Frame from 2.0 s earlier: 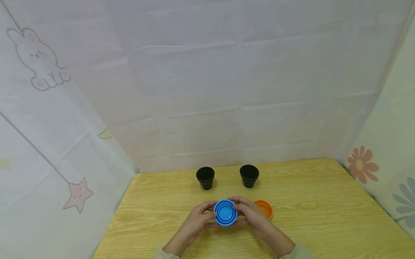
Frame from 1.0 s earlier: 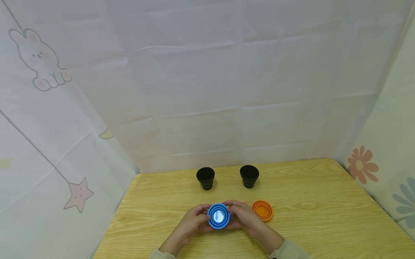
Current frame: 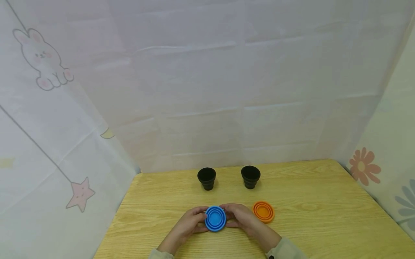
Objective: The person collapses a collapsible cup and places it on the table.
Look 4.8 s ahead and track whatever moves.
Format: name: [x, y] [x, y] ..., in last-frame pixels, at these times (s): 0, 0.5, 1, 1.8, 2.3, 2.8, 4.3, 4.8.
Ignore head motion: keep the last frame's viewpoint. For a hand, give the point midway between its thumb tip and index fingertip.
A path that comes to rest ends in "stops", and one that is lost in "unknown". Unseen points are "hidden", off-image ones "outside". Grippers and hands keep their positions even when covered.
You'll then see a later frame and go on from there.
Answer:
black collapsible cup: [250, 177] [250, 177] [250, 177] [250, 177] [250, 177] [250, 177] [241, 192] [241, 207]
left hand: [204, 212] [202, 213] [202, 209] [223, 186] [236, 181] [241, 181] [234, 194] [231, 206]
right hand: [217, 208] [217, 208] [221, 205] [245, 177] [249, 175] [249, 176] [244, 194] [243, 207]

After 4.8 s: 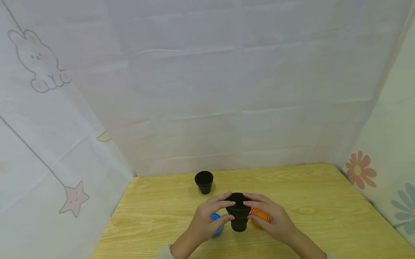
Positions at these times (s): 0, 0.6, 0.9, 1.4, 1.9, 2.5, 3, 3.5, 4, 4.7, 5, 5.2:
black collapsible cup: [239, 212] [239, 221] [238, 228] [236, 225] [236, 226] [236, 224] [235, 220] stops
left hand: [229, 211] [229, 219] [227, 217] [224, 214] [225, 214] [226, 215] [224, 214] [223, 211] [225, 210] stops
right hand: [241, 211] [240, 218] [239, 217] [237, 211] [234, 213] [234, 214] [233, 213] [231, 209] [231, 207] [233, 208] stops

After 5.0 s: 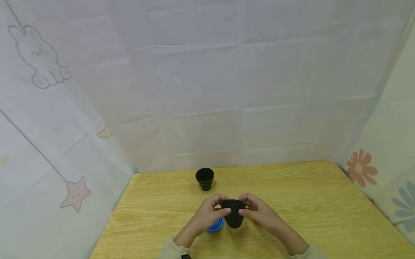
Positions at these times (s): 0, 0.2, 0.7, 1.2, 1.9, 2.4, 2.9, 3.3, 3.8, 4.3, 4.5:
black collapsible cup: [233, 213] [234, 214] [233, 213] [234, 215] [235, 211] [235, 210] [237, 212] [235, 212] [232, 203] [234, 208] [235, 210]

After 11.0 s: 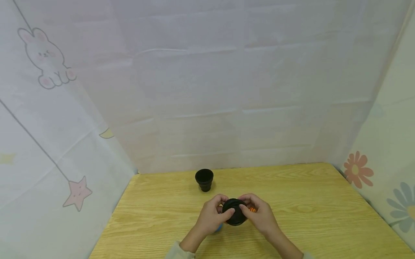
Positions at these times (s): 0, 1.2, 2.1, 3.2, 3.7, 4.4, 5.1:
black collapsible cup: [235, 212] [234, 211] [235, 209] [239, 205] [242, 200] [247, 192] [251, 188]
left hand: [228, 206] [226, 204] [228, 210] [223, 197] [228, 194] [234, 187] [238, 185]
right hand: [233, 203] [233, 203] [237, 202] [241, 197] [243, 192] [248, 185] [252, 183]

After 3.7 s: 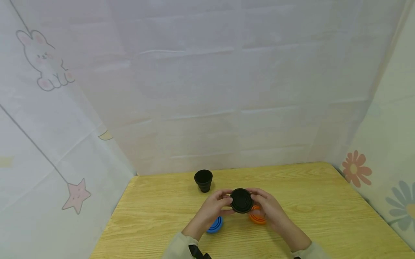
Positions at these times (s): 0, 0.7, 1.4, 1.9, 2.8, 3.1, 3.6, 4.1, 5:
black collapsible cup: [241, 201] [247, 192] [250, 189] stops
left hand: [228, 195] [234, 187] [238, 185] [239, 183] [237, 183] [237, 181] [219, 178] [198, 181] [193, 181]
right hand: [242, 192] [247, 185] [251, 183] [252, 181] [254, 179] [251, 174] [236, 170] [222, 173] [205, 179]

